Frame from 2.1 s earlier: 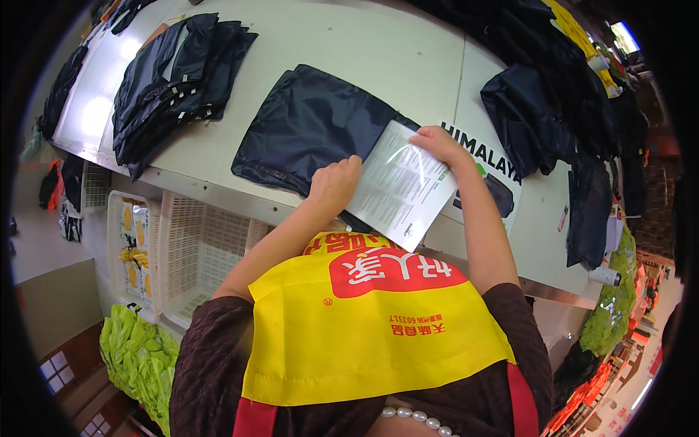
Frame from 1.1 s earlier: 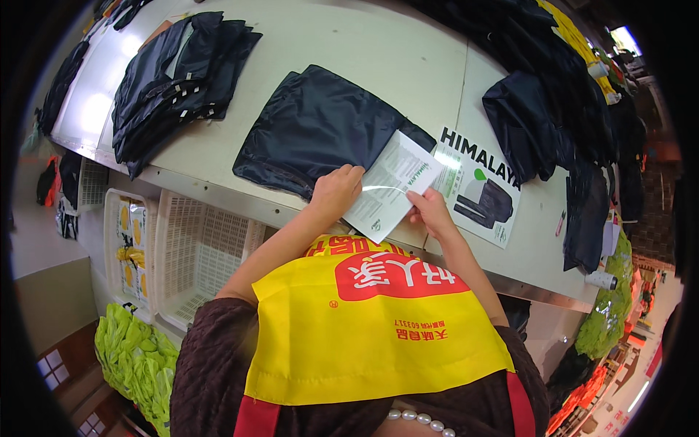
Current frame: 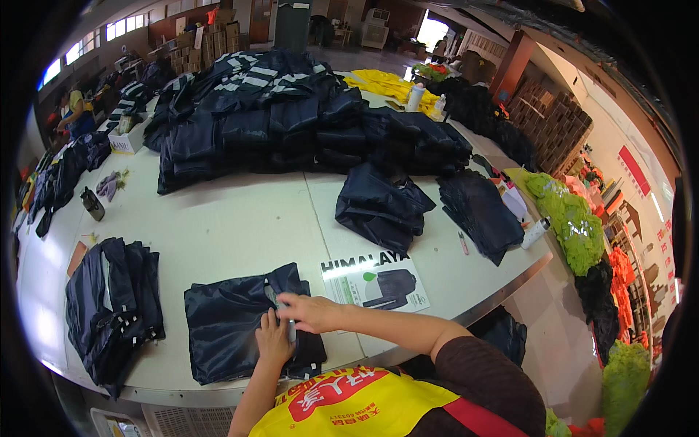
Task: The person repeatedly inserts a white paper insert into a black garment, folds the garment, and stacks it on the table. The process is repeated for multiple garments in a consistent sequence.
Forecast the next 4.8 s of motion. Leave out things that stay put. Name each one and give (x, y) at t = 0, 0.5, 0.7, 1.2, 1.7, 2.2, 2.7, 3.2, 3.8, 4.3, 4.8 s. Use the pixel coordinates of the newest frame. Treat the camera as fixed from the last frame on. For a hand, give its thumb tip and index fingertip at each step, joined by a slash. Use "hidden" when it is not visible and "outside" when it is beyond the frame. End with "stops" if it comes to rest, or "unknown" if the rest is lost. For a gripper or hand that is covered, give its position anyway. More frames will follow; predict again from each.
black zippered fabric pouch: (249, 326) (252, 329) (254, 329) (200, 303) (99, 293) stops
black zippered fabric pouch: hidden hidden hidden hidden (246, 332) (248, 334) (243, 332) (247, 333) (242, 325) (228, 330) (215, 315)
white printed paper insert: (275, 300) (288, 331) (274, 328) (221, 314) hidden hidden hidden hidden hidden hidden hidden
white printed paper insert: (377, 284) (377, 284) (377, 284) (377, 284) (377, 284) (371, 293) (375, 297) (353, 267) (330, 328) (317, 332) (306, 331)
left hand: (291, 338)/(284, 314) (279, 375)/(275, 379) (254, 378)/(269, 391) (187, 355)/(177, 335) (91, 310)/(91, 319) (268, 344)/(259, 337) (251, 335)/(246, 334) (258, 333)/(253, 329) (269, 328)/(264, 325) (262, 330)/(254, 324) (246, 294)/(242, 296)
right hand: (300, 325)/(288, 311) (309, 325)/(318, 323) (308, 317)/(315, 320) (318, 324)/(310, 322) (410, 314)/(402, 288) (412, 311)/(408, 308) (414, 311)/(410, 308) (405, 268)/(401, 263) (346, 295)/(343, 292) (329, 297)/(327, 296) (327, 300)/(323, 298)

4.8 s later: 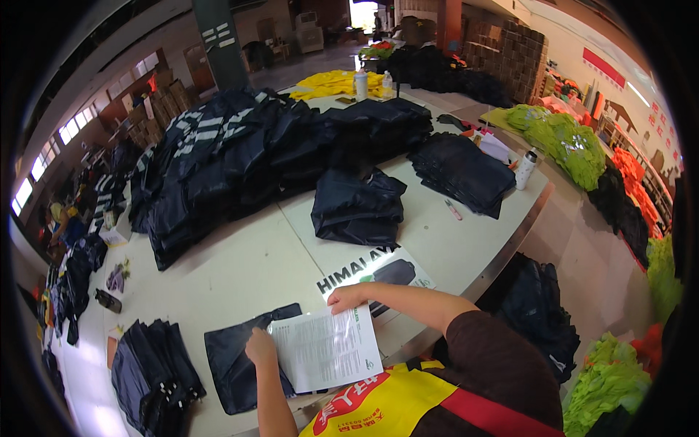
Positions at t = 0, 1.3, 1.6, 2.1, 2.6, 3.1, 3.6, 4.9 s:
black zippered fabric pouch: (246, 361) (244, 340) (245, 335) (245, 346) (251, 347) (260, 348) (263, 359) (269, 358)
white printed paper insert: (325, 350) (311, 347) (309, 348) (309, 348) (310, 358) (308, 348) (293, 345) (296, 349)
left hand: (262, 334)/(259, 337) (278, 371)/(270, 369) (271, 379)/(268, 380) (280, 386)/(276, 383) (296, 376)/(290, 375) (305, 358)/(302, 358) (308, 362)/(301, 361) (295, 353)/(295, 351)
right hand: (334, 315)/(332, 314) (310, 316)/(310, 313) (316, 315)/(317, 312) (315, 309)/(318, 308) (323, 307)/(321, 309) (338, 344)/(335, 345) (309, 353)/(303, 350) (316, 330)/(326, 307)

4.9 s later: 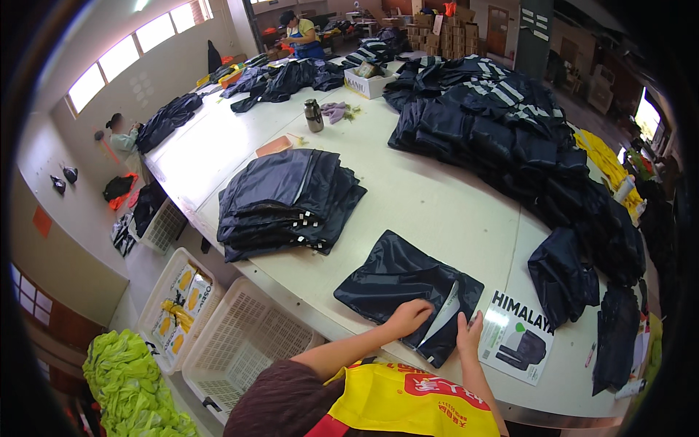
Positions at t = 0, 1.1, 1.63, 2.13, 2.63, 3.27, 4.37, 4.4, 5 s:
black zippered fabric pouch: (408, 293) (393, 253) (261, 177) (293, 190) stops
white printed paper insert: (442, 315) (430, 270) hidden hidden hidden hidden hidden hidden hidden
stack of HIMALAYA paper inserts: (518, 336) (518, 336) (518, 336) (511, 338) (506, 342) (565, 367) (618, 345) stops
folded dark navy jacket: (564, 275) (564, 275) (564, 275) (564, 275) (564, 275) (564, 275) (566, 277) (567, 278) (531, 297)
left hand: (430, 313)/(431, 312) (356, 278)/(371, 268) (245, 186)/(245, 186) (461, 327)/(462, 307) (466, 322)/(465, 304) (467, 333)/(470, 321) (541, 291)/(525, 292) (544, 289)/(526, 289) (517, 334)/(503, 315)
right hand: (458, 317)/(479, 311) (474, 328)/(473, 316) (505, 370)/(523, 348) (526, 355)/(543, 359) (519, 358)/(520, 356) (564, 400)/(562, 394) (572, 286)/(571, 297) (565, 289)/(567, 297) (517, 337)/(525, 323)

